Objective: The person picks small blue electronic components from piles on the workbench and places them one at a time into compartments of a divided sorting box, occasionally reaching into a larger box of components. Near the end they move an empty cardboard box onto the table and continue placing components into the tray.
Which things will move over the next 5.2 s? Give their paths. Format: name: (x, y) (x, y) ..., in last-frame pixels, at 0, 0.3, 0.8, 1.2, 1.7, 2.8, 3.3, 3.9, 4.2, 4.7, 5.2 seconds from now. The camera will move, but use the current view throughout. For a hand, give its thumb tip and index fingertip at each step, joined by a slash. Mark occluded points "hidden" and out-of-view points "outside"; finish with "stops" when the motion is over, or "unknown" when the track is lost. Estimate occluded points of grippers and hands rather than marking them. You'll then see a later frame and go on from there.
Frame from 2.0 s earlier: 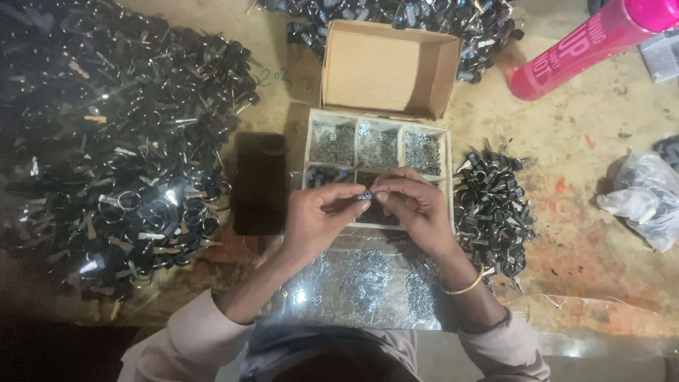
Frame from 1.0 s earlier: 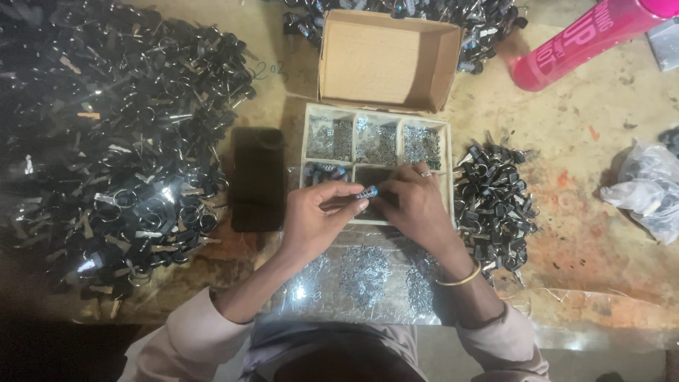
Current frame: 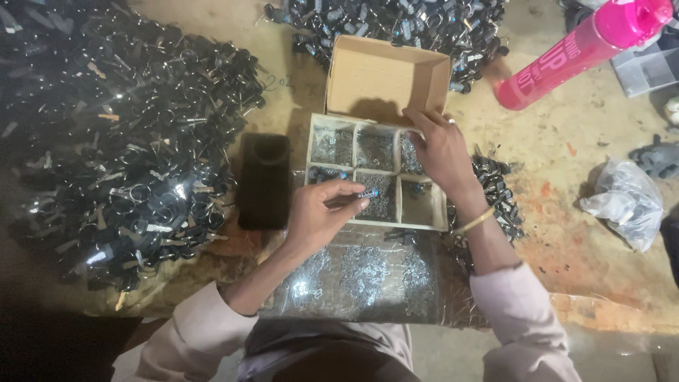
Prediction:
small grey lock cylinder with blue end: (368, 194) (366, 194) (364, 199) (362, 206) stops
left hand: (363, 203)/(363, 188) (362, 204)/(363, 189) (359, 210)/(360, 195) (361, 215)/(360, 201) stops
right hand: (413, 134)/(408, 119) (379, 202)/(382, 198) (380, 195)/(381, 188) (375, 208)/(369, 200) (374, 207)/(370, 200) (377, 206)/(375, 197) (371, 210)/(368, 200) (373, 209)/(368, 200) (378, 206)/(371, 195) (382, 204)/(381, 196) (376, 209)/(373, 200)

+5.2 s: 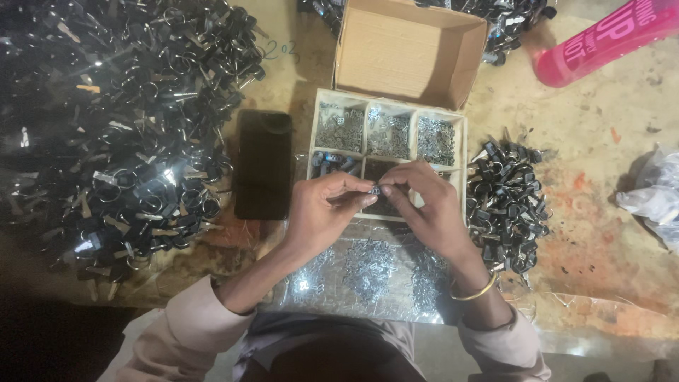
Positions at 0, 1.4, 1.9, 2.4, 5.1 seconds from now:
small grey lock cylinder with blue end: (376, 190) (381, 192) (382, 194) (377, 192) (378, 252)
left hand: (370, 199)/(370, 187) (370, 200)/(369, 192) (372, 202)/(371, 193) (371, 201)/(372, 191) outside
right hand: (387, 192)/(385, 183) (398, 175)/(403, 173) (388, 182)/(386, 183) (388, 197)/(385, 187) unknown

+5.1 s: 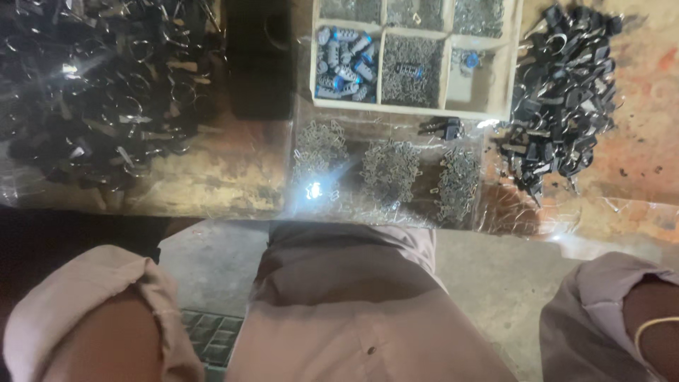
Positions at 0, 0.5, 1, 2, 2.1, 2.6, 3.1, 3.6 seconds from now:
small grey lock cylinder with blue end: (410, 72) (410, 72) (410, 72) hidden hidden (424, 217) (373, 256) (357, 233)
left hand: (255, 320)/(201, 374) (260, 319)/(227, 355) unknown

